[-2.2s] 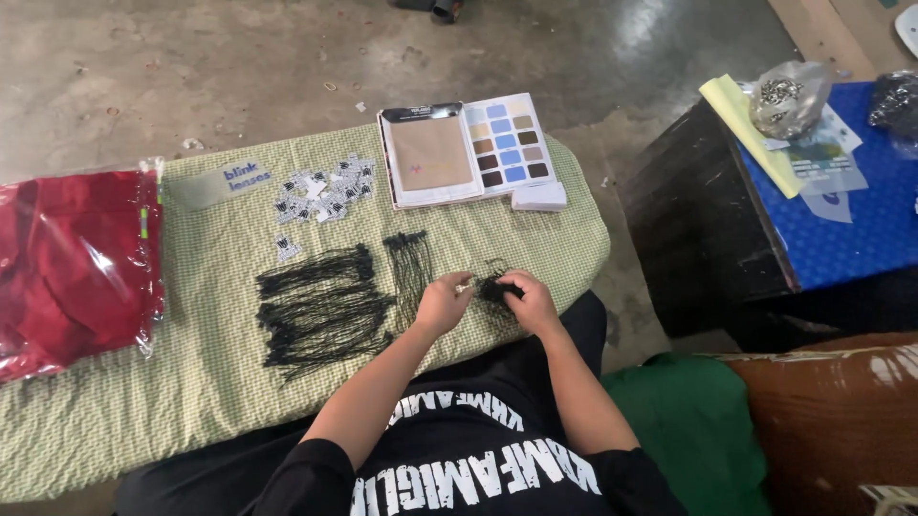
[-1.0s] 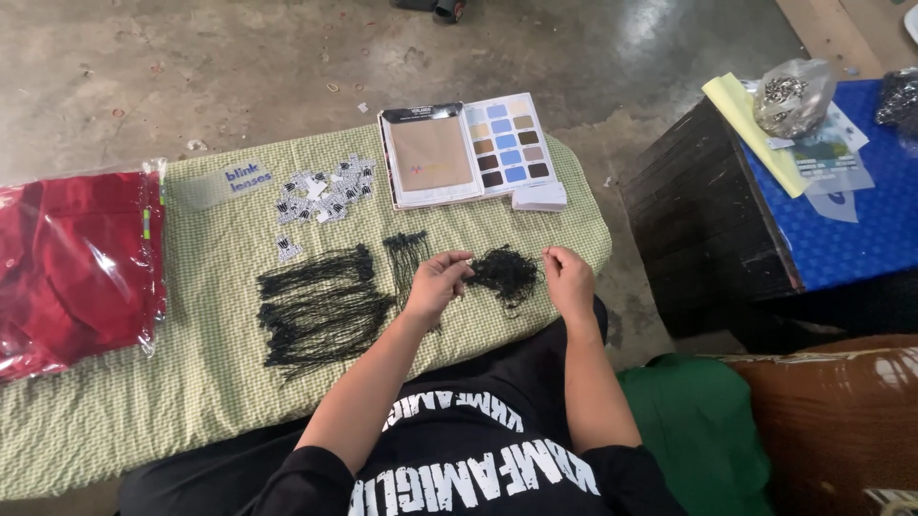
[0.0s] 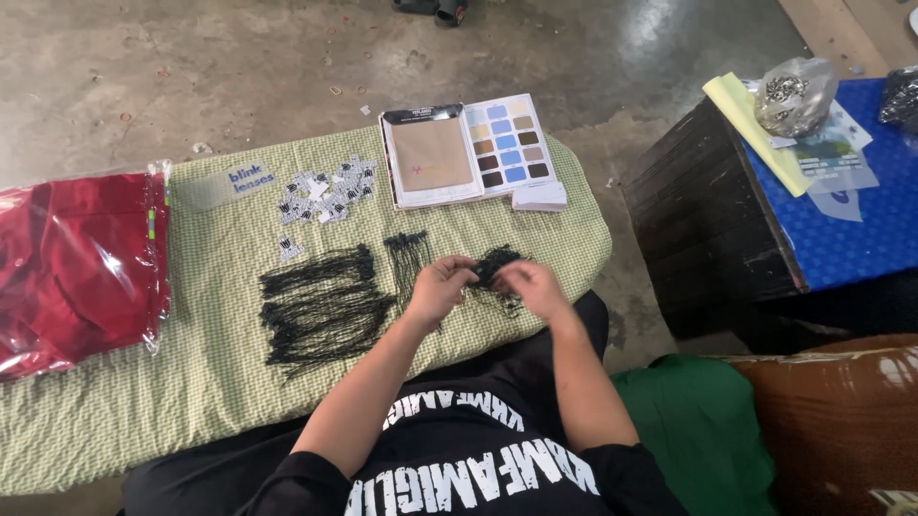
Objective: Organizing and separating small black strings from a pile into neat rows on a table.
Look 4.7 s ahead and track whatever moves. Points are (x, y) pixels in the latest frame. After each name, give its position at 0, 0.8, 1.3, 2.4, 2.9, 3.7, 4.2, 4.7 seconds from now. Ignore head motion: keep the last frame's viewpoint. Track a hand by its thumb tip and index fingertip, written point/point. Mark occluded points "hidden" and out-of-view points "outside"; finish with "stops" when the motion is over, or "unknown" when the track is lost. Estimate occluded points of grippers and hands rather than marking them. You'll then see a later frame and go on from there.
single black string: (482, 272) (436, 280) (431, 271) (430, 264) hidden hidden hidden hidden
single black string: hidden hidden hidden hidden (531, 242) (508, 273) (500, 304) (461, 330)
left hand: (469, 278)/(475, 264) (434, 334)/(431, 334) (442, 322)/(436, 332) (461, 313)/(454, 311) (470, 321)/(466, 316) (484, 293)/(497, 310) (474, 294)/(507, 328) (466, 299)/(469, 296)
right hand: (503, 275)/(496, 275) (438, 241)/(439, 236) (423, 235)/(427, 228) (500, 251)/(501, 252) (537, 238)/(532, 232) (535, 252)/(531, 255) (517, 268)/(514, 283) (474, 368)/(465, 360)

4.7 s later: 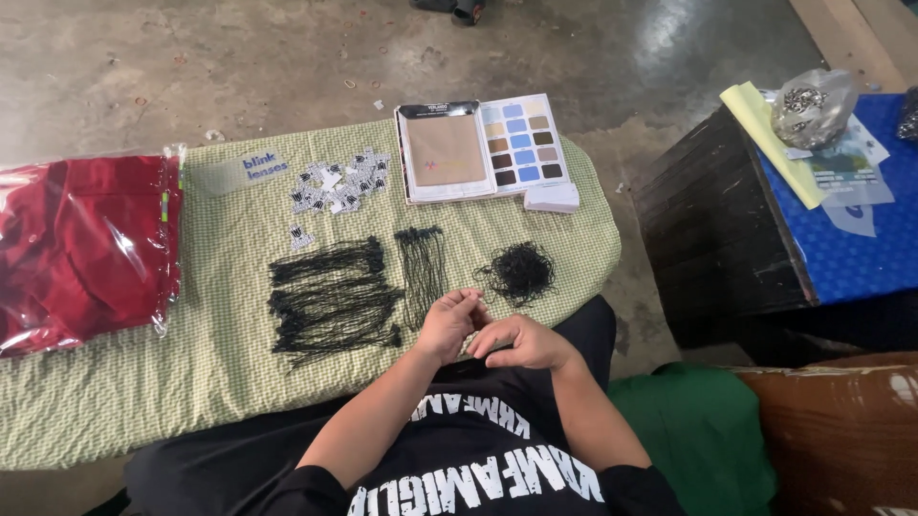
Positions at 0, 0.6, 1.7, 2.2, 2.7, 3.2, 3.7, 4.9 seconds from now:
single black string: (472, 327) (469, 302) (463, 295) (446, 272) (441, 269) (444, 267) hidden hidden
left hand: (477, 296)/(480, 294) (435, 288)/(442, 286) (461, 318)/(461, 315) (453, 329)/(444, 337) (453, 325)/(443, 334) (460, 323)/(435, 341) (490, 333)/(485, 325) (486, 326)/(487, 314)
right hand: (484, 365)/(475, 356) (488, 303)/(489, 300) (472, 282)/(464, 278) (447, 226)/(441, 224) (438, 225)/(433, 223) (453, 221)/(450, 217) (495, 269)/(496, 267) (526, 261)/(524, 260)

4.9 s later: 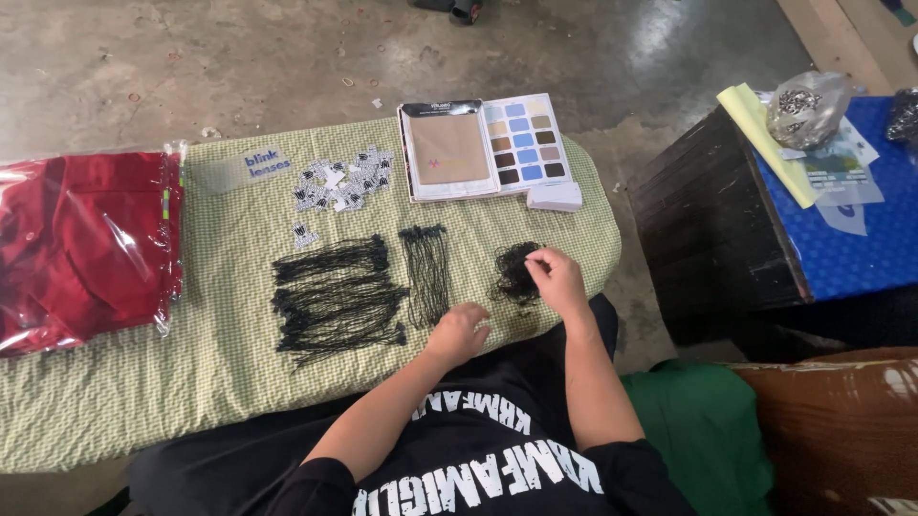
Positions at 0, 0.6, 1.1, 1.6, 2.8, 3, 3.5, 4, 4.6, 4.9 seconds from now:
single black string: (524, 264) (503, 283) (489, 280) (479, 274) (413, 276) (413, 275) hidden hidden hidden hidden
left hand: (488, 327)/(488, 315) (497, 285)/(502, 284) (489, 282)/(491, 279) (450, 251)/(455, 254) (410, 230)/(407, 231) (409, 232)/(407, 233) (421, 232)/(415, 228) (495, 295)/(494, 279) (497, 291)/(496, 278) (515, 285)/(518, 275)
right hand: (528, 262)/(526, 261) (509, 284)/(507, 285) (492, 287)/(489, 273) (503, 287)/(502, 282) (427, 324)/(433, 336) (427, 325)/(433, 336) (435, 317)/(439, 320) (524, 274)/(528, 271) (515, 276)/(516, 276) (535, 258)/(528, 258)

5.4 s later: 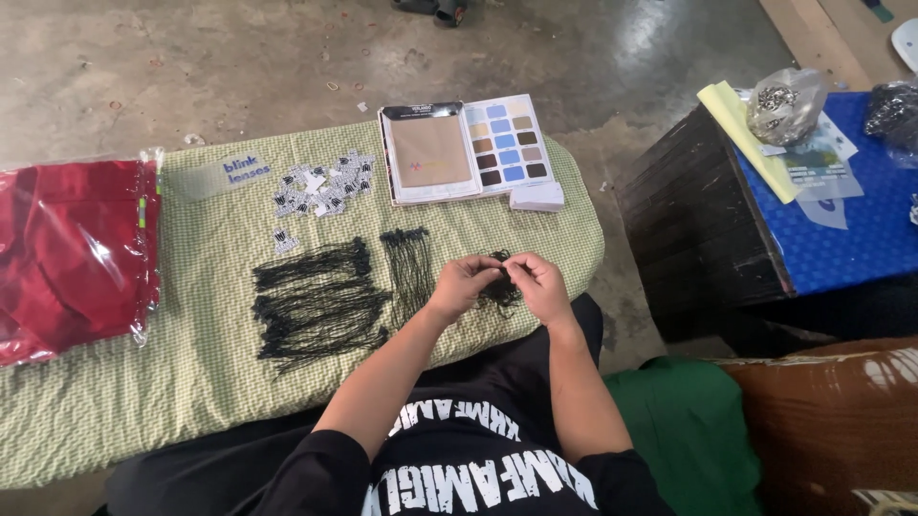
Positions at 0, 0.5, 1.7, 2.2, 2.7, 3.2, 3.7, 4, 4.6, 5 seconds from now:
single black string: (502, 265) (497, 267) (451, 260) (419, 272) (400, 278) (404, 278) hidden hidden hidden hidden
single black string: hidden hidden hidden hidden hidden hidden hidden hidden (498, 270) (473, 267)
left hand: (498, 273)/(501, 264) (493, 279)/(498, 275) (398, 250)/(402, 252) (388, 235)/(396, 231) (396, 235)/(399, 229) (392, 233)/(398, 234) (426, 243)/(428, 238) (484, 290)/(486, 268) (492, 277)/(494, 270) (458, 255)/(464, 258)
right hand: (511, 265)/(505, 267) (504, 264)/(498, 266) (507, 273)/(497, 270) (445, 322)/(443, 317) (414, 332)/(410, 335) (413, 329)/(414, 324) (474, 290)/(478, 284) (494, 275)/(494, 273) (503, 268)/(499, 269) (507, 276)/(506, 258)

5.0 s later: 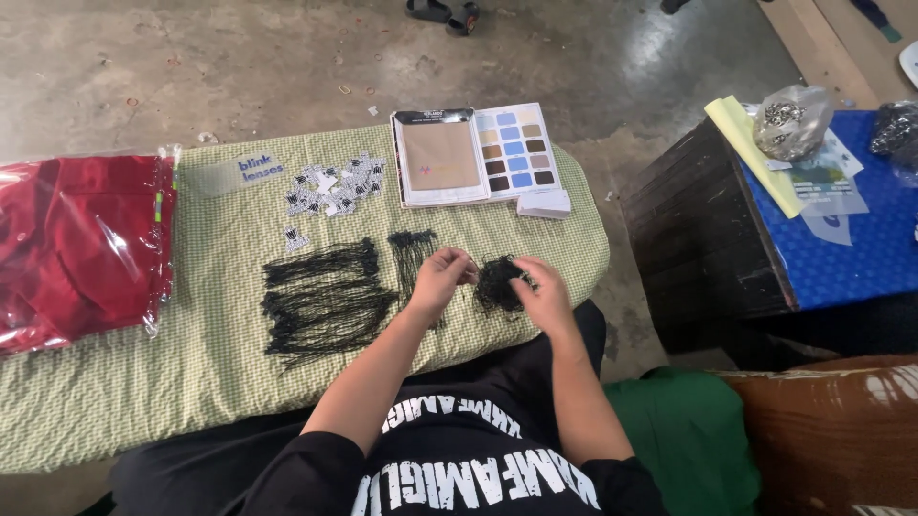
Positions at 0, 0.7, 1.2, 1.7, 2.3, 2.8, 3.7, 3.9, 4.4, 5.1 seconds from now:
single black string: (479, 269) (471, 295) (475, 299) (441, 283) (443, 286) (437, 276) (429, 265) (434, 265) hidden hidden
left hand: (466, 257)/(471, 260) (473, 299)/(478, 296) (454, 310)/(458, 310) (422, 267)/(427, 269) (405, 296)/(408, 300) (446, 334)/(439, 339) (438, 323)/(435, 324) (437, 325)/(436, 321) (452, 320)/(452, 314) (515, 289)/(515, 280)
right hand: (513, 280)/(513, 262) (472, 309)/(467, 277) (492, 286)/(489, 283) (440, 292)/(450, 270) (473, 261)/(474, 257) (429, 237)/(425, 229) (418, 224)/(416, 222) (428, 219)/(425, 213) (497, 270)/(498, 267) (540, 250)/(535, 254)

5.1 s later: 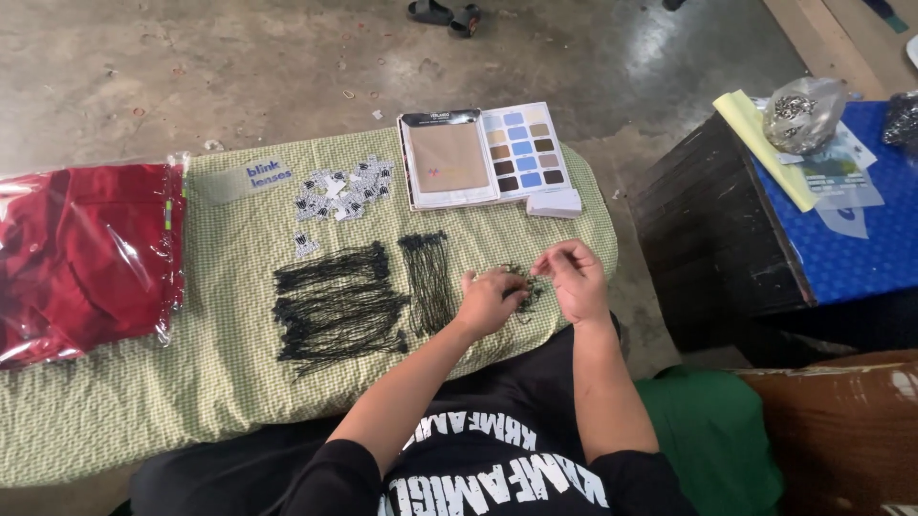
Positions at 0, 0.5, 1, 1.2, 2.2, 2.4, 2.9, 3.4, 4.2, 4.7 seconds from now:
tangled pile of black strings: (516, 288) (520, 280) (508, 279) (508, 283) (504, 280) (502, 282) (501, 273) stops
single black string: (532, 272) (536, 264) (533, 280) (544, 280) (521, 270) (520, 265) (478, 278) (461, 281) (432, 277) (438, 277)
left hand: (525, 291)/(525, 282) (517, 279)/(522, 267) (519, 287)/(519, 283) (504, 279)/(504, 280) (480, 263)/(487, 259) (494, 292)/(488, 276) (470, 269)/(470, 275) (460, 286)/(464, 283) (441, 331)/(434, 338) (449, 333)/(434, 338)
right hand: (551, 252)/(547, 256) (576, 249)/(570, 251) (564, 251)/(563, 255) (560, 254)/(557, 260) (524, 271)/(522, 270) (529, 266)/(524, 267) (478, 296)/(476, 282) (464, 281)/(461, 276) (423, 230)/(426, 228) (430, 226)/(429, 225)

